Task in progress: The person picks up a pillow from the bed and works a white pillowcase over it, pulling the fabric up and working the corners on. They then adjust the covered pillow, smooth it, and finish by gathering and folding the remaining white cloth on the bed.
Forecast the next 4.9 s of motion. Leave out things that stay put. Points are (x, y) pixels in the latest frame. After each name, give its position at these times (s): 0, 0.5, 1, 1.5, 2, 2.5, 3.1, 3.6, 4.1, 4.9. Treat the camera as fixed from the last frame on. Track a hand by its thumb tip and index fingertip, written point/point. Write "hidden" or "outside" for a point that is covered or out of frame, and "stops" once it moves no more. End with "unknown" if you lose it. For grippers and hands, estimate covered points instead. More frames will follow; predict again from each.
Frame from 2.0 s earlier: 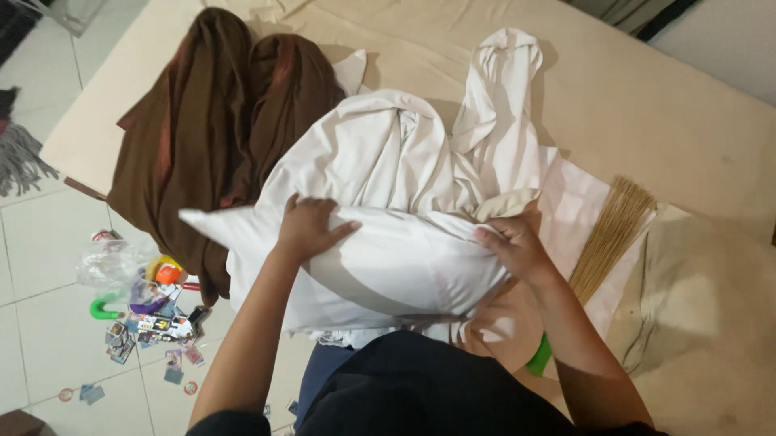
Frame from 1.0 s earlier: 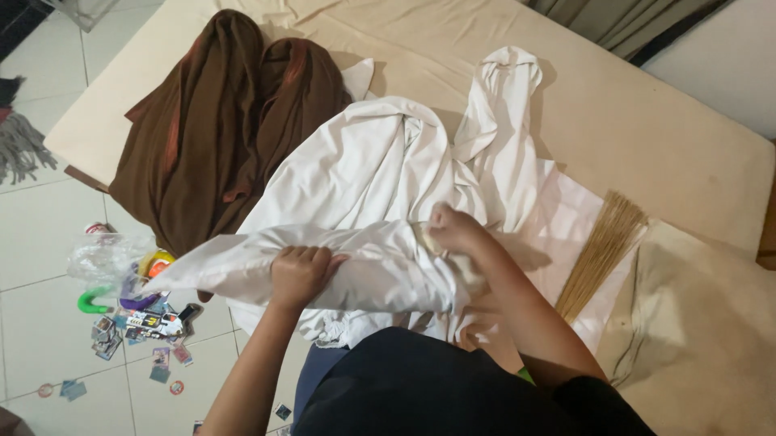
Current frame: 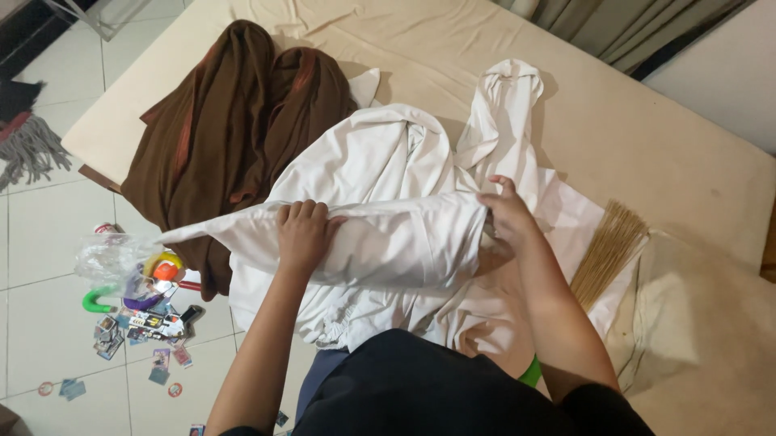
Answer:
white pillowcase: (370, 242) (378, 244) (391, 245) (387, 245) (365, 227) (365, 228) (378, 239) (375, 237) (394, 243) (382, 242)
cream pillow: (495, 248) (521, 258) (521, 253) (522, 248) (522, 243) (522, 242) (520, 241) (523, 246) (525, 252) hidden
left hand: (344, 218)/(322, 220) (349, 216)/(341, 203) (353, 212)/(355, 210) (348, 205)/(347, 203) (308, 208)/(290, 219) (297, 203)/(296, 207) (354, 237)/(351, 237) (338, 200)/(320, 193) (371, 215)/(372, 209) (363, 223)/(348, 196)
right hand: (475, 197)/(485, 180) (498, 223)/(501, 213) (520, 234)/(529, 226) (512, 239)/(528, 228) (448, 240)/(463, 221) (441, 242)/(462, 221) (441, 244)/(460, 222) (443, 250)/(462, 230) (443, 256)/(462, 236) (488, 234)/(505, 234)

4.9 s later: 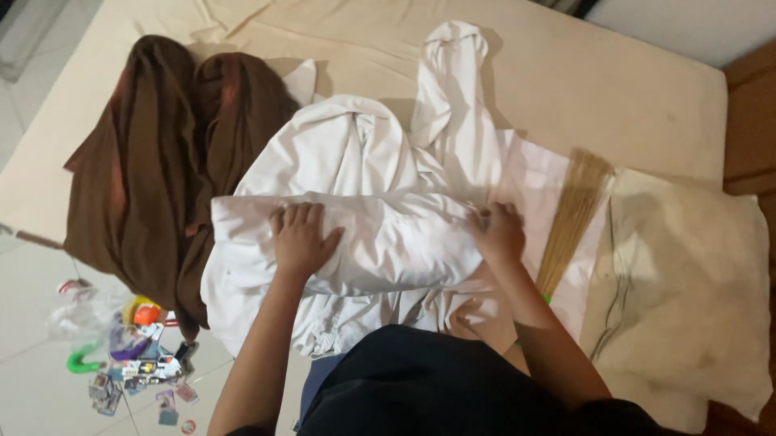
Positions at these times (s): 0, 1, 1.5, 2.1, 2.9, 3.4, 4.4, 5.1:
white pillowcase: (364, 245) (355, 245) (338, 185) (292, 266) (315, 241) (330, 242) (331, 223) (356, 267)
cream pillow: hidden (480, 195) (430, 66) (324, 157) (306, 158) (301, 173) (349, 276) (330, 200)
left hand: (340, 230)/(318, 207) (312, 249)/(289, 233) (272, 241)/(244, 221) (263, 247)/(238, 227) (250, 256)/(244, 257) (230, 268)/(225, 270) (231, 284)/(234, 275) (162, 285)/(164, 261)
right hand: (469, 212)/(484, 208) (464, 189)/(462, 186) (381, 36)/(401, 74) (225, 206)/(230, 187) (364, 209)/(361, 194) (422, 175)/(416, 163) (441, 257)/(435, 247) (455, 123)/(448, 112)

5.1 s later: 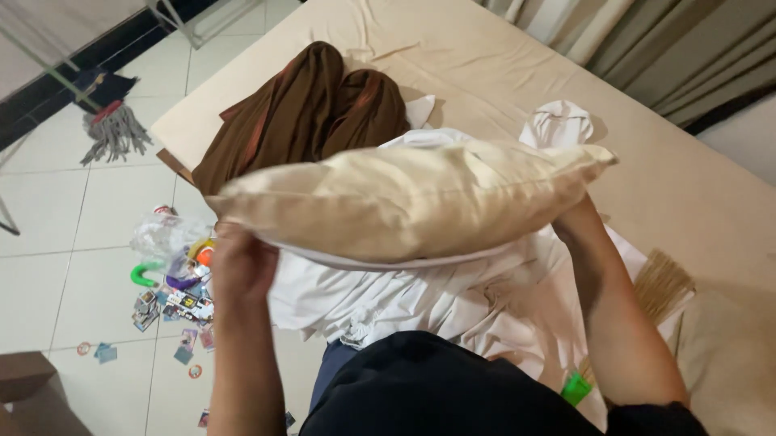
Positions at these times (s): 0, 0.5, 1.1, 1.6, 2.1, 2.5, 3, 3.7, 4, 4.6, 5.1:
white pillowcase: (406, 266) (382, 245) (428, 209) (412, 207) (372, 204) (364, 214) (382, 212) (385, 186) (400, 194) (396, 142) (416, 168)
cream pillow: (406, 200) (371, 161) (434, 121) (410, 122) (372, 131) (372, 135) (376, 132) (378, 96) (389, 102) hidden hidden
left hand: (254, 215)/(263, 197) (208, 160)/(216, 162) (250, 131)/(260, 137) (236, 92)/(247, 104) (232, 107)/(242, 117) (276, 133)/(265, 121) (339, 183)/(337, 176) (238, 118)/(246, 117) (298, 136)/(283, 104) (355, 183)/(359, 185) (352, 175)/(347, 174)
right hand: (536, 175)/(532, 164) (510, 131)/(504, 122) (619, 97)/(612, 104) (591, 96)/(588, 105) (466, 130)/(487, 107) (392, 197)/(395, 149) (422, 189)/(427, 167) (545, 126)/(540, 129) (536, 117)/(536, 132) (473, 181)/(474, 179) (482, 210)/(491, 217)

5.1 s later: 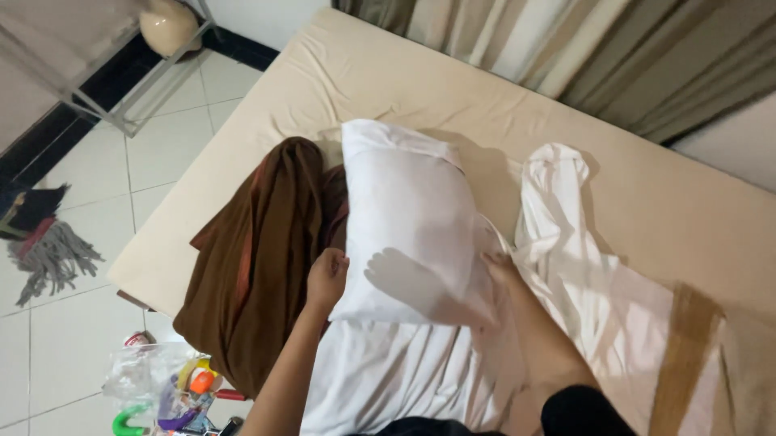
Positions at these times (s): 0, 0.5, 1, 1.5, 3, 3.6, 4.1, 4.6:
white pillowcase: (410, 224) (418, 224) (402, 311) (411, 308) (422, 330) (467, 411) (472, 406) (485, 430)
cream pillow: hidden hidden (376, 200) (381, 199) (415, 231) (493, 344) (483, 332) hidden
left hand: (348, 258)/(342, 255) (368, 229)/(357, 239) (356, 357)/(338, 355) (361, 278)/(346, 260) (316, 279)/(323, 249) (388, 390)/(379, 394) (410, 399)/(420, 371) (521, 410)/(509, 358)
right hand: (479, 251)/(488, 254) (467, 237)/(476, 241) (484, 345)/(490, 338) (463, 273)/(467, 260) (517, 281)/(506, 266) (555, 357)/(528, 347) (552, 333)/(529, 323) (539, 351)/(534, 338)

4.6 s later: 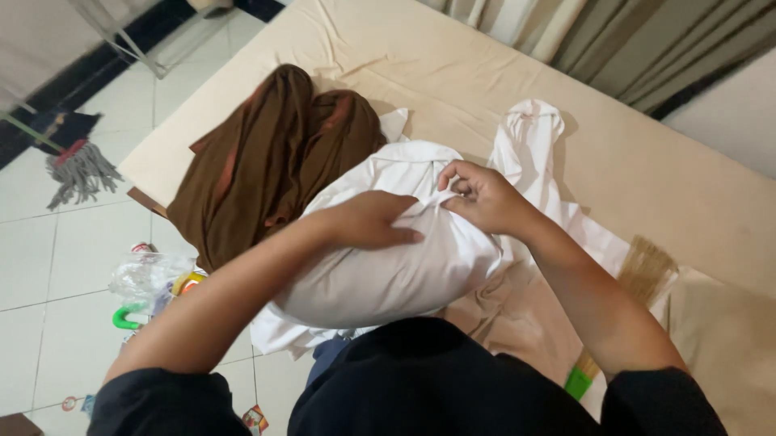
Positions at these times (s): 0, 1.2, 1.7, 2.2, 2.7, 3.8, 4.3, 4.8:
white pillowcase: (390, 269) (414, 229) (419, 245) (418, 252) (415, 253) (406, 251) stops
left hand: (415, 240)/(416, 210) (329, 217)/(323, 197) (372, 204)/(378, 199) (383, 215)/(381, 207) (341, 204)/(354, 222) (357, 225)/(359, 213) (344, 234)/(360, 222) (349, 227)/(348, 223)
right hand: (444, 207)/(439, 195) (531, 164)/(529, 157) (406, 214)/(415, 185) (399, 228)/(411, 202) (405, 230)/(413, 234) (404, 228)/(411, 229) stops

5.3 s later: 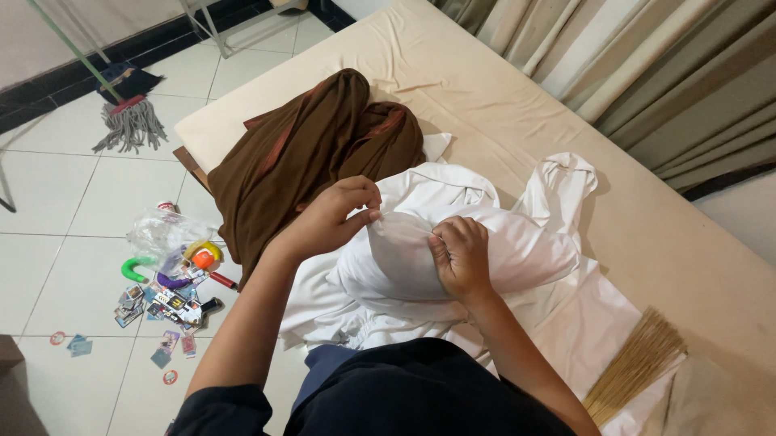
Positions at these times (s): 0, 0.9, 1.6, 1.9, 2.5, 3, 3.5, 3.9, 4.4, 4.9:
white pillowcase: (434, 254) (438, 264) (399, 245) (381, 244) (347, 249) (346, 248) (347, 245) (401, 255) (397, 316) (397, 318)
left hand: (377, 216)/(375, 211) (376, 226)/(373, 214) (269, 213)/(269, 219) (321, 220)/(309, 204) (426, 232)/(423, 231) (426, 238)/(423, 240) (432, 242)/(429, 241) (362, 226)/(343, 201) (342, 300)/(351, 272) (357, 298)/(362, 292)
right hand: (429, 235)/(434, 238) (423, 238)/(431, 240) (502, 225)/(509, 212) (478, 234)/(473, 226) (435, 243)/(439, 235) (450, 244)/(451, 242) (447, 246)/(451, 242) (565, 249)/(562, 256) (464, 312)/(463, 296) (446, 297)/(456, 295)

